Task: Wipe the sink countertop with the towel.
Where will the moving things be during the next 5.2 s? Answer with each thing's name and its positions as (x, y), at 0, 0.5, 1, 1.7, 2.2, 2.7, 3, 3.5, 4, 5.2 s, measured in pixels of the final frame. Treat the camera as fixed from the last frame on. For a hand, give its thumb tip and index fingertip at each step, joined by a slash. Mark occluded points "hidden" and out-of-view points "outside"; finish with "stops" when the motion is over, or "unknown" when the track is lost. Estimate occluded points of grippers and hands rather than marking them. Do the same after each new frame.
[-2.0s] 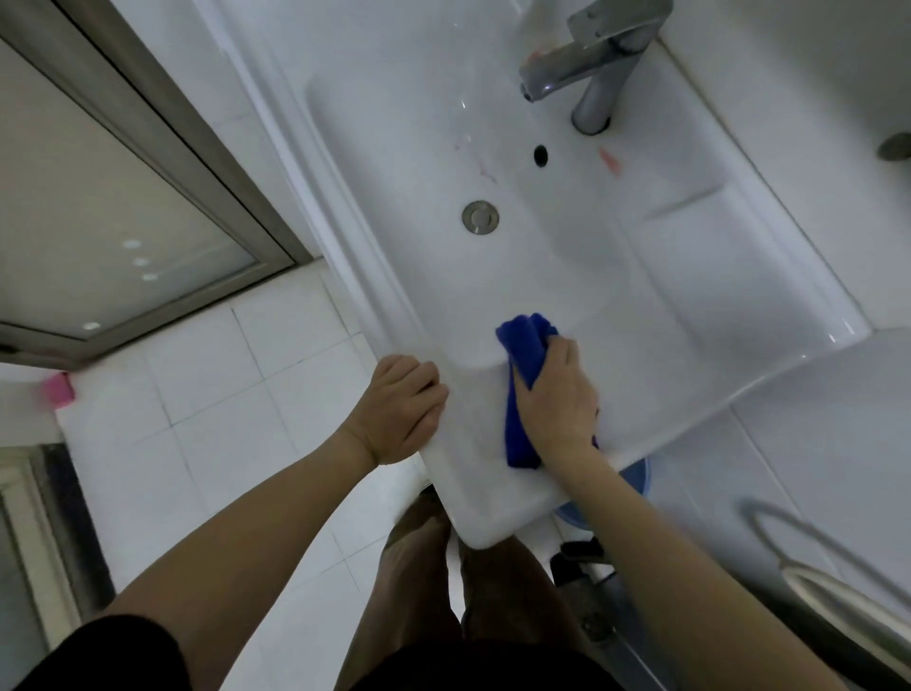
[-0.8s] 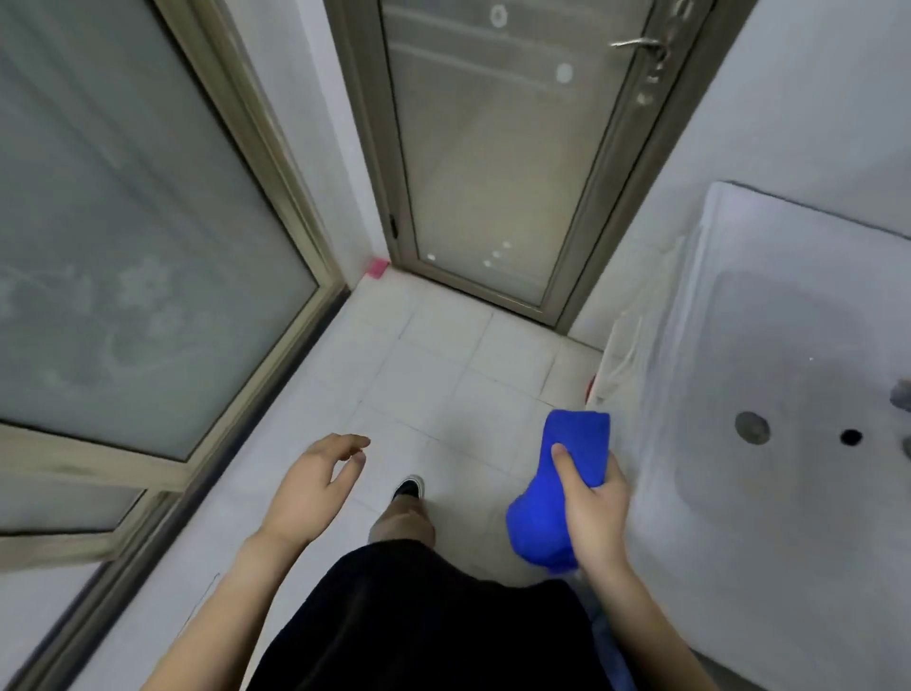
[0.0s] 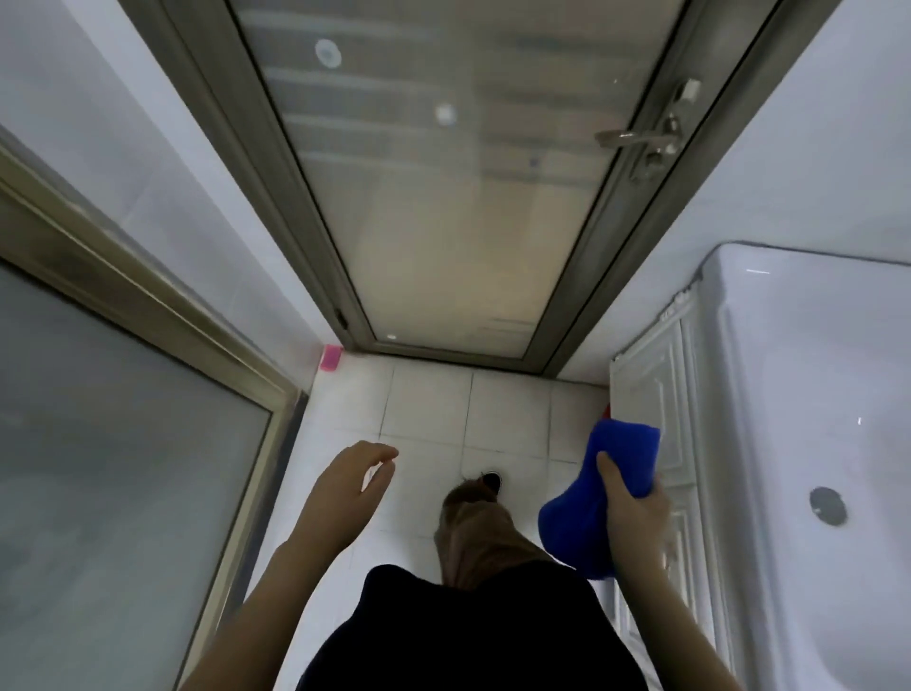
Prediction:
blue towel: (595, 496) (631, 338) (725, 384) (908, 440) (855, 483) (846, 373) (785, 387) (796, 379) outside outside
left hand: (388, 463)/(399, 452) (496, 265)/(498, 277) (668, 251)/(659, 270) (870, 338)/(886, 345) (876, 346)/(900, 350) stops
right hand: (602, 454)/(609, 468) (643, 308)/(649, 319) (769, 378)/(751, 391) outside (891, 497)/(880, 505) (873, 381)/(874, 382) (807, 382)/(808, 387) (821, 375)/(814, 380) outside outside

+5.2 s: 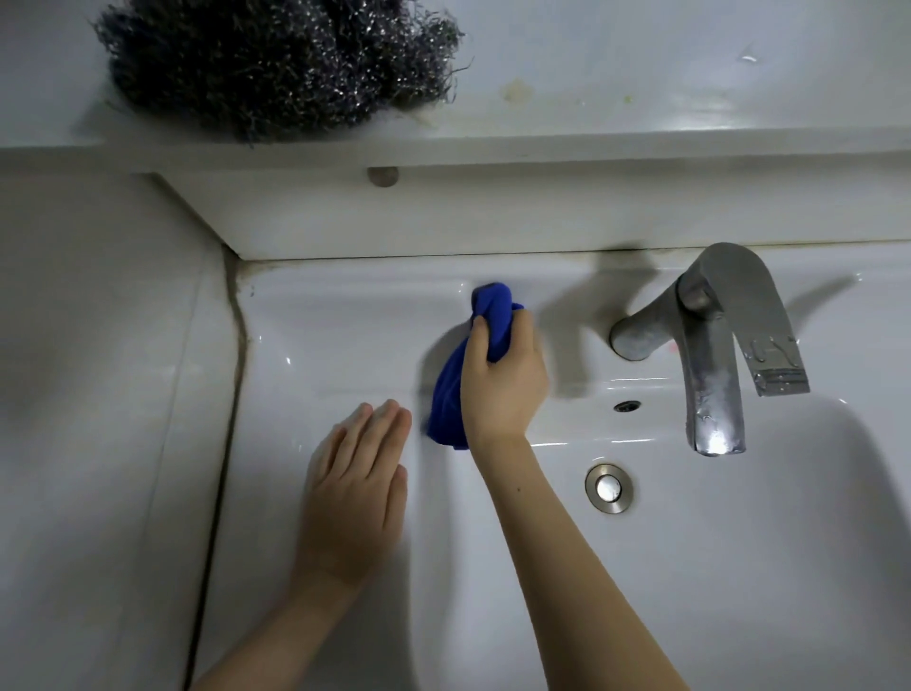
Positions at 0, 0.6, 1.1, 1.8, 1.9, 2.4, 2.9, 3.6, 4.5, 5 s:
blue towel: (467, 363) (487, 366) (473, 367) (554, 361) (551, 389) (487, 524) outside outside (878, 429) (708, 386)
left hand: (392, 466)/(399, 415) (392, 464)/(399, 414) (392, 465)/(398, 414) (394, 464)/(401, 413) (393, 466)/(400, 415) (394, 472)/(396, 421) outside/(509, 689) outside outside/(703, 679) outside
right hand: (487, 322)/(495, 333) (501, 318)/(523, 335) (499, 314)/(502, 341) (578, 322)/(596, 343) (569, 351)/(587, 368) (484, 470)/(503, 491) outside outside (893, 369)/outside (723, 341)/(729, 330)

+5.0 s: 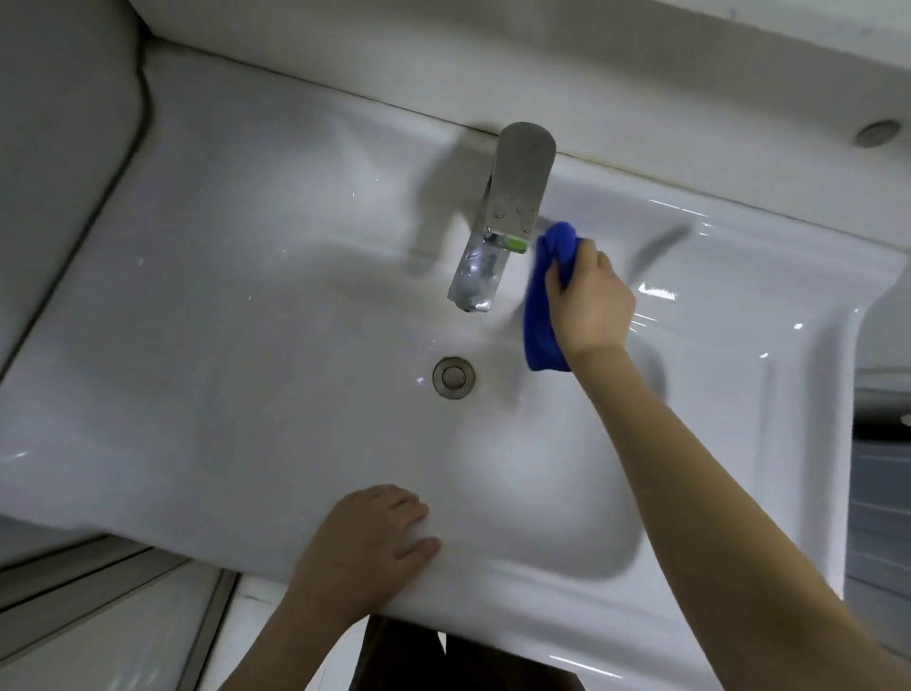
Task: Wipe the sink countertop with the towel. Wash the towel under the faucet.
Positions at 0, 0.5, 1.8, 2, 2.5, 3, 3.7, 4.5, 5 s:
blue towel: (545, 299) (579, 303) (609, 293) (560, 279) (718, 381) (585, 359) (568, 511) (512, 464) (461, 407)
left hand: (437, 546)/(427, 522) (435, 549)/(422, 529) (436, 544)/(421, 529) (432, 551)/(423, 530) (432, 541)/(417, 525) (434, 542)/(420, 526) (432, 529)/(425, 512) (424, 300)/(435, 298) (519, 217)/(521, 242)
right hand: (565, 258)/(583, 256) (602, 264)/(618, 254) (629, 278)/(639, 272) (590, 242)/(603, 241) (747, 344)/(764, 352) (581, 381)/(586, 345) (558, 447)/(549, 445) (579, 422)/(557, 423) (520, 375)/(503, 393)

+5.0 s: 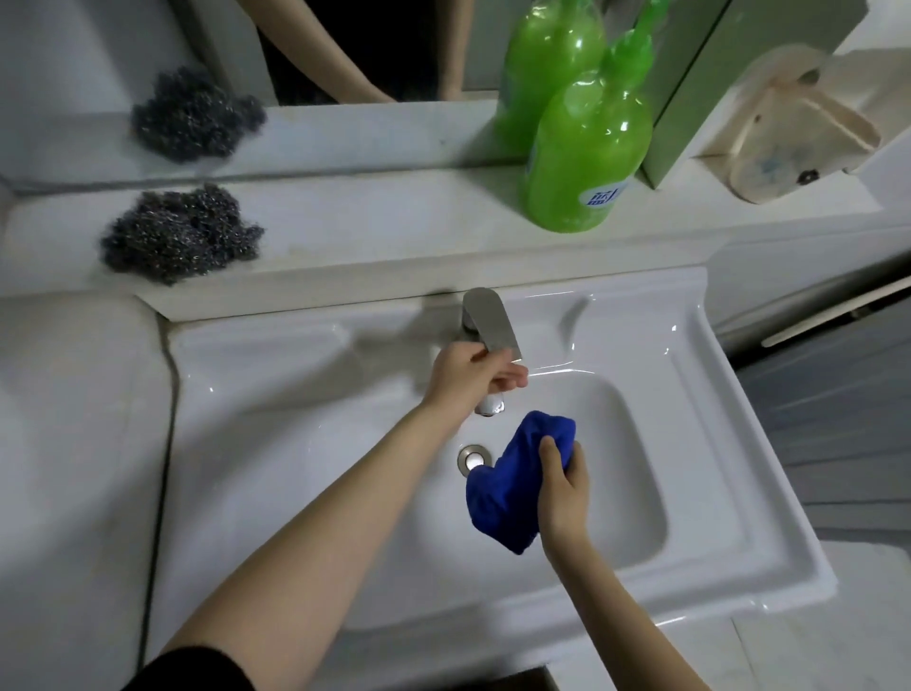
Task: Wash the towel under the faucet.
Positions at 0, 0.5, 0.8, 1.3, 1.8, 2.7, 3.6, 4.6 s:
blue towel: (518, 482) (468, 470) (454, 466) (473, 460) (481, 469) (459, 464) (507, 479) (489, 471)
left hand: (505, 351)/(513, 365) (413, 417)/(424, 423) (444, 428)/(473, 440) (452, 435)/(464, 436) (461, 431)/(473, 449) (455, 455)/(473, 465) (478, 444)/(487, 445) (460, 432)/(474, 441)
right hand: (545, 442)/(539, 458) (489, 426)/(475, 430) (462, 422)/(459, 445) (496, 411)/(481, 413) (473, 432)/(482, 442) (438, 473)/(464, 491) (479, 434)/(493, 446) (460, 420)/(477, 433)

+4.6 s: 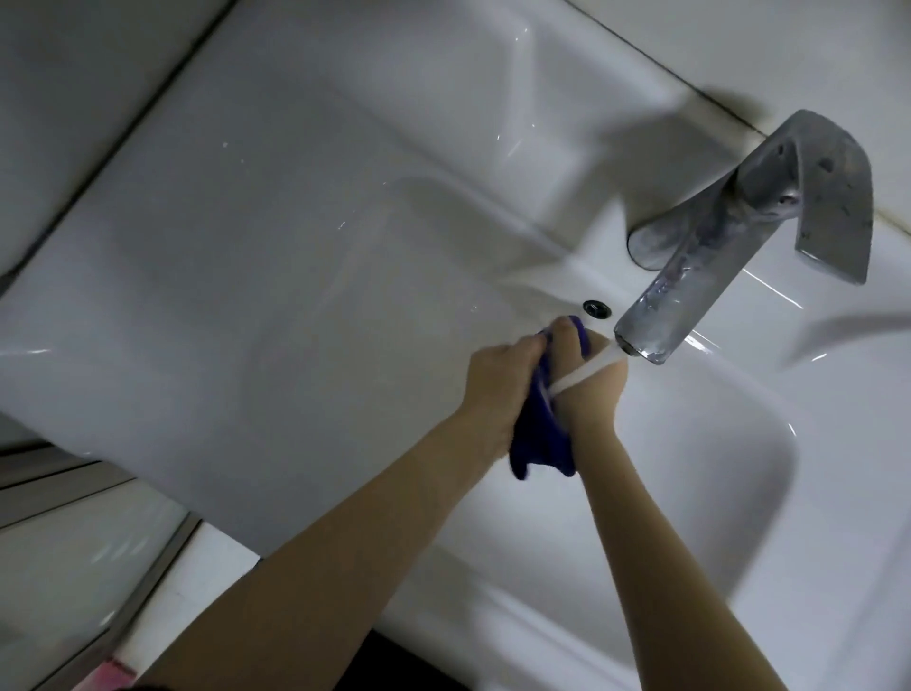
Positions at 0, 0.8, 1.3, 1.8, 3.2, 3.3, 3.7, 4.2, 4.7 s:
blue towel: (542, 410) (554, 396) (519, 381) (518, 417) (445, 404) (464, 415) (505, 462) (622, 526) (557, 530)
chrome faucet handle: (833, 194) (833, 194) (833, 194) (833, 194) (850, 206) (840, 216) stops
left hand: (550, 339)/(556, 363) (550, 323)/(545, 355) (494, 307)/(505, 337) (568, 341)/(555, 363) (420, 281)/(479, 346) (435, 276)/(502, 371) (570, 350)/(519, 398) (460, 441)/(671, 405) (469, 443)/(536, 449)
right hand: (563, 325)/(570, 357) (596, 365)/(589, 380) (583, 343)/(583, 383) (540, 367)/(535, 425) (733, 342)/(809, 246) (825, 415)/(821, 372) (596, 434)/(514, 392) (653, 606)/(526, 487) (498, 579)/(511, 546)

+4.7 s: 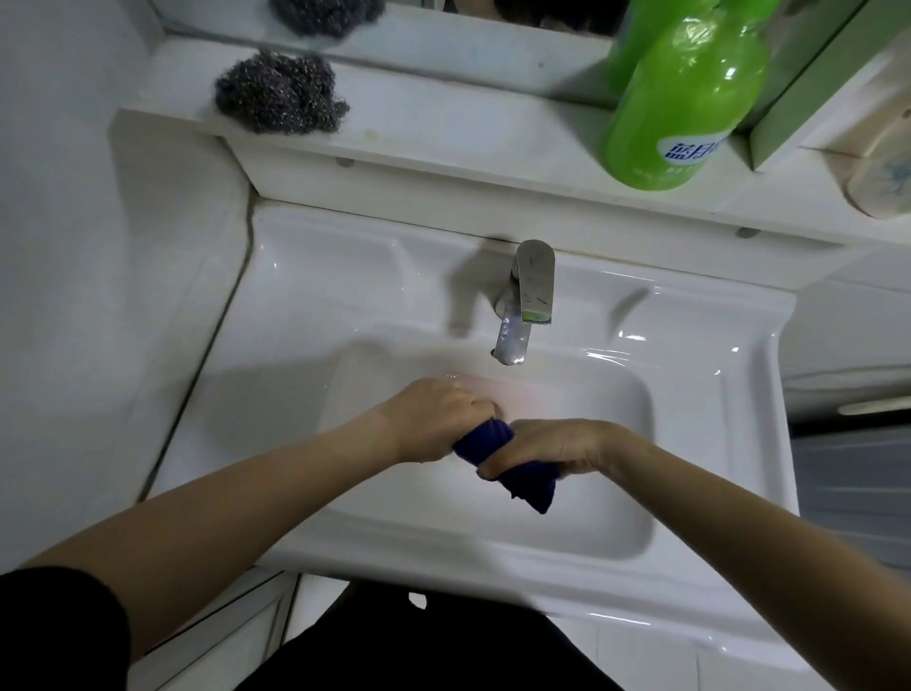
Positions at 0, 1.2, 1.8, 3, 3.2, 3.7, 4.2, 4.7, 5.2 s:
blue towel: (501, 456) (489, 432) (484, 433) (501, 424) (499, 405) (487, 399) (495, 409) (457, 419) (504, 455)
left hand: (447, 441)/(478, 426) (542, 440)/(506, 446) (518, 467)/(493, 458) (505, 375)/(514, 382) (477, 353)/(484, 354) (495, 392)/(512, 371) (421, 369)/(448, 358) (514, 380)/(534, 373) (461, 340)/(461, 334)
right hand: (477, 480)/(482, 471) (505, 364)/(506, 376) (502, 398)/(504, 384) (513, 405)/(525, 409) (555, 396)/(542, 399) (515, 382)/(498, 394) (588, 412)/(573, 424) (497, 408)/(493, 406) (507, 399)/(503, 430)

